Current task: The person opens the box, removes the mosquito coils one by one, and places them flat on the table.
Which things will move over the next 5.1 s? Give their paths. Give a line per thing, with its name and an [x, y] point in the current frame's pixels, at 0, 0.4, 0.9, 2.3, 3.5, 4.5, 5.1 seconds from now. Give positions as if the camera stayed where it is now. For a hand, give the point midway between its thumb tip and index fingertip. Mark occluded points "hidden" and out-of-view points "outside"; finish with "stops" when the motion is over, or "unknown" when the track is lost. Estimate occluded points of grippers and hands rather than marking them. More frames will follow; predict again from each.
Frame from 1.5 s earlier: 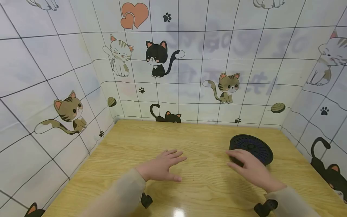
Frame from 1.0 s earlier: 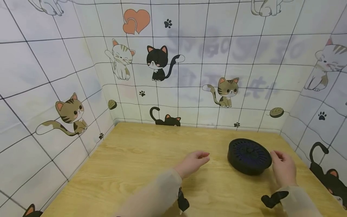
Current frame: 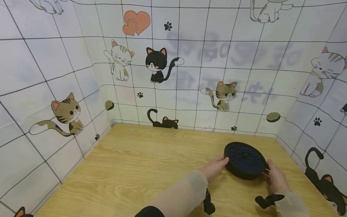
round black mosquito coil box: [245, 162] [235, 160] [217, 156] [190, 155] stops
black slotted lid: [246, 157] [235, 155] [218, 152] [190, 150] stops
left hand: [230, 158] [219, 154] [202, 150] [175, 151] [176, 153] [186, 144] [193, 147]
right hand: [269, 159] [256, 157] [237, 155] [210, 153] [207, 156] stops

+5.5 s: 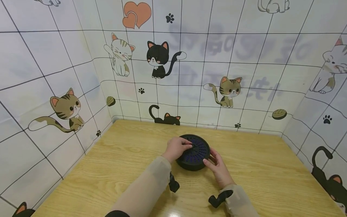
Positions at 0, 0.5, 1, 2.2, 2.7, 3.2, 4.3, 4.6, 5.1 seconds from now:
black slotted lid: [193, 148] [191, 147] [172, 142] [149, 150] stops
left hand: [195, 145] [191, 142] [173, 137] [149, 146] [150, 144] [166, 142] [181, 151] stops

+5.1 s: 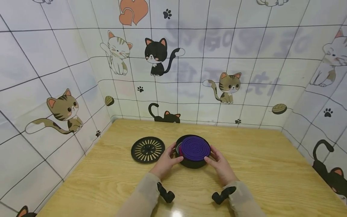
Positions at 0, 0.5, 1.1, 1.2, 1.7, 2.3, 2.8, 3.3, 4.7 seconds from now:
right hand: [210, 151] [208, 141] [205, 144] [205, 144] [204, 143] [205, 143] [205, 141] [205, 141] [208, 143]

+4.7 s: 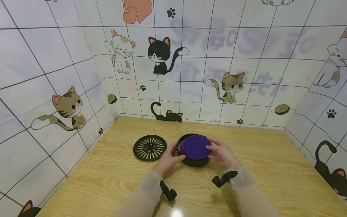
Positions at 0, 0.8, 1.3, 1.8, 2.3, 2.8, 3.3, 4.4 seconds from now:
purple mosquito coil: [197, 146] [219, 132] [223, 138] [222, 141] stops
right hand: [210, 143] [230, 134] [235, 141] [233, 144] [232, 144] [235, 145] [235, 144] [205, 138]

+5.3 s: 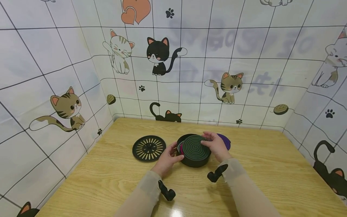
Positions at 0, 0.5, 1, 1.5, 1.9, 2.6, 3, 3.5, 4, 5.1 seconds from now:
green mosquito coil: [196, 147] [196, 147] [196, 147] [196, 147] [196, 147] [204, 140] [218, 138] [232, 140] [243, 144] [246, 147]
right hand: [205, 137] [205, 138] [205, 140] [206, 140] [206, 141] [216, 138] [230, 137] [244, 140] [255, 147] [250, 154]

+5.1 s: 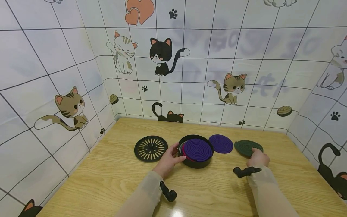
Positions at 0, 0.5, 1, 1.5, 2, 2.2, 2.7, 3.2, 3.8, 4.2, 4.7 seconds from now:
right hand: [253, 155] [264, 152] unknown

